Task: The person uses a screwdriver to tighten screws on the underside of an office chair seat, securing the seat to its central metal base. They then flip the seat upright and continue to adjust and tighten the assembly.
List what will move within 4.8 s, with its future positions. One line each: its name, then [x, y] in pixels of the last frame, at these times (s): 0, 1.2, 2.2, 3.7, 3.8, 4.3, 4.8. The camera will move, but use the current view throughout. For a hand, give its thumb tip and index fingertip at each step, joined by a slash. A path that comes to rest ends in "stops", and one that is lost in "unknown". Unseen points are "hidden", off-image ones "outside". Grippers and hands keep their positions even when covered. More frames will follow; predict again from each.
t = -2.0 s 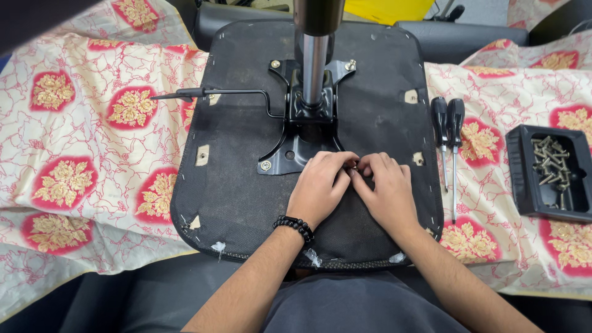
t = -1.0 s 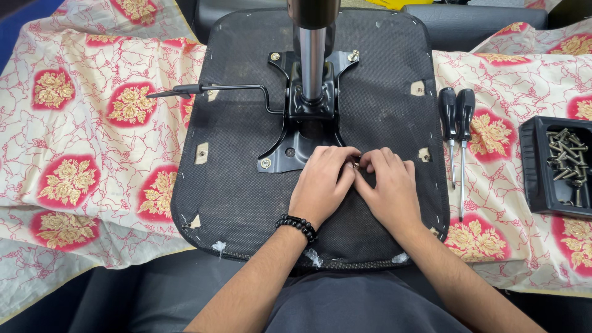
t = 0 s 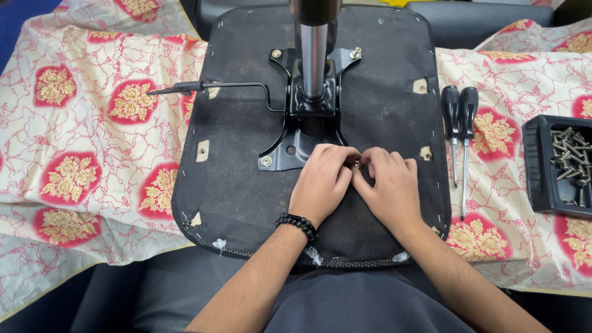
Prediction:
silver screw: [357, 164] [358, 162] [357, 164] [344, 153] [344, 153] [342, 152] hidden
left hand: [347, 167]/[355, 157] [347, 166]/[354, 153] [345, 164]/[353, 154] [335, 165]/[344, 144] stops
right hand: [356, 170]/[365, 166] [355, 168]/[367, 173] [359, 170]/[367, 164] [356, 175]/[356, 159] [364, 176]/[351, 163] [359, 177]/[360, 158] [358, 176]/[348, 161]

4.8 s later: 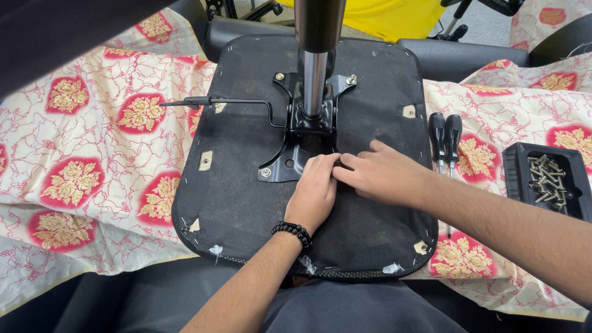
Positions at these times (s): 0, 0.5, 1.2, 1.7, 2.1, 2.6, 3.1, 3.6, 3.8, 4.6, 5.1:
long black-handled flathead screwdriver: [452, 164] [452, 164] [452, 164] [452, 164] [452, 164] [452, 164] [429, 163] [317, 175] [303, 172] [281, 147] [252, 157]
silver screw: hidden hidden [411, 172] [526, 184] hidden hidden hidden hidden hidden hidden hidden
left hand: [333, 175]/[341, 157] [342, 182]/[345, 159] [339, 181]/[347, 163] [348, 167]/[356, 158] [336, 154]/[343, 148] [251, 171]/[254, 157] [258, 183]/[252, 169] [255, 181]/[259, 174] [251, 183]/[257, 179] [260, 185]/[260, 174] [265, 179]/[263, 174]
right hand: [354, 188]/[344, 172] [352, 188]/[351, 177] [411, 167]/[409, 166] [533, 176]/[538, 178] [512, 172]/[517, 172] [445, 172]/[458, 174] [434, 154]/[431, 160] [335, 154]/[335, 158] [320, 148]/[324, 149] [297, 134]/[308, 129] [272, 142]/[282, 135]

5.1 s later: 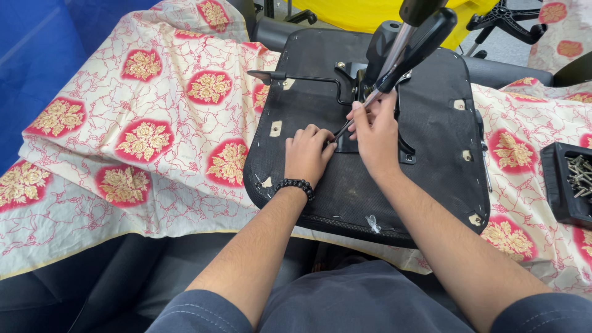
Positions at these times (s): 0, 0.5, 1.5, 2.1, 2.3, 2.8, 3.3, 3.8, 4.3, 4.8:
long black-handled flathead screwdriver: [377, 93] [349, 96] [360, 76] [358, 67] [358, 69] [353, 76] [355, 74] [351, 69] [356, 64] [370, 57]
silver screw: [331, 142] hidden hidden [329, 134] [329, 133] hidden hidden hidden [324, 132] [326, 135]
left hand: [334, 146]/[332, 142] [337, 142]/[333, 136] [332, 133]/[327, 129] [334, 136]/[327, 132] [334, 136]/[327, 132] [334, 134]/[324, 134] [331, 134]/[321, 134] [332, 137]/[325, 133] [334, 137]/[328, 135] [330, 140]/[322, 136]
right hand: [358, 104]/[365, 100] [332, 106]/[335, 121] [341, 88]/[335, 84] [352, 66]/[336, 68] [356, 60]/[333, 69] [354, 63]/[325, 86] [359, 56]/[330, 74] [349, 58]/[335, 73] [353, 60]/[334, 68] [373, 44]/[350, 53]

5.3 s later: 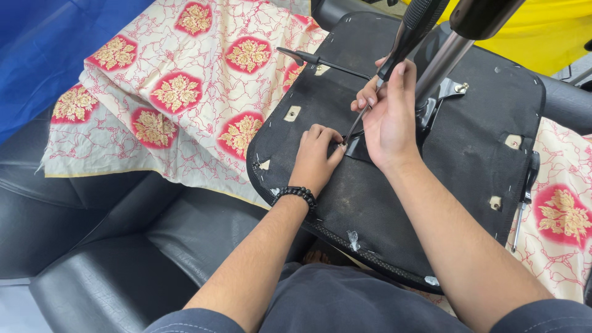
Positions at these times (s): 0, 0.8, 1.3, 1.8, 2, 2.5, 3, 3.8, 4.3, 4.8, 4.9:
long black-handled flathead screwdriver: [380, 82] [372, 98] [371, 89] [366, 88] [361, 88] [369, 83] [357, 84] [363, 80] [358, 79] [356, 83] [356, 83]
right hand: [406, 63]/[380, 66] [400, 79]/[358, 89] [391, 74]/[369, 82] [393, 68]/[364, 77] [386, 68]/[354, 80] [393, 63]/[365, 72] [383, 54]/[343, 79] [386, 58]/[356, 74] [375, 60]/[352, 71] [380, 53]/[338, 77] [382, 57]/[341, 74]

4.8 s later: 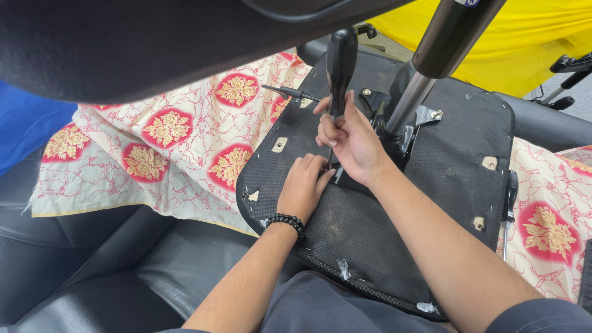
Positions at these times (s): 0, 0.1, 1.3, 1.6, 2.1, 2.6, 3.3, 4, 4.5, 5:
long black-handled flathead screwdriver: [336, 117] [336, 117] [343, 113] [342, 121] [343, 117] [352, 114] [348, 118] [350, 119] [339, 126] [347, 122]
right hand: [356, 90]/[320, 111] [357, 94]/[322, 108] [363, 91]/[332, 106] [363, 93]/[325, 103] [366, 89]/[326, 113] [375, 91]/[335, 112] [366, 96]/[336, 106] [378, 92]/[346, 106] [366, 100]/[342, 107] [377, 93]/[342, 107]

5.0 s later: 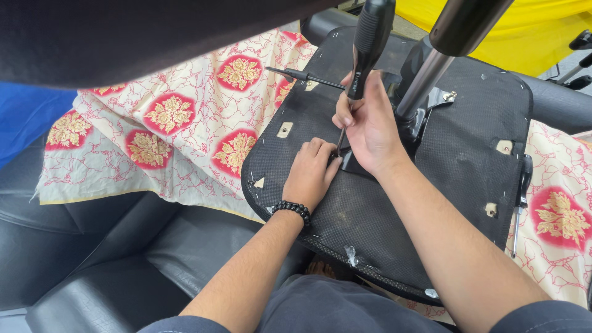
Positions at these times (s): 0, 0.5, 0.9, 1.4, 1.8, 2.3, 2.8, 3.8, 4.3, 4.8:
long black-handled flathead screwdriver: [352, 101] [435, 116] [581, 242] [562, 232] [564, 224] stops
silver screw: [337, 154] [342, 153] [347, 152] [341, 156] [340, 157] [349, 158] hidden hidden [348, 157] [345, 160]
left hand: [339, 161]/[334, 151] [338, 161]/[344, 150] [338, 162]/[346, 151] [342, 161]/[343, 151] [347, 155]/[344, 139] [336, 162]/[350, 153] [346, 158]/[339, 152] [339, 161]/[331, 152] [341, 162]/[348, 152] [340, 165]/[349, 154]
right hand: [385, 72]/[348, 89] [454, 87]/[415, 92] [571, 217]/[548, 216] [537, 221]/[556, 210] [538, 215]/[541, 209] [511, 203]/[508, 197] [489, 206]/[487, 200] stops

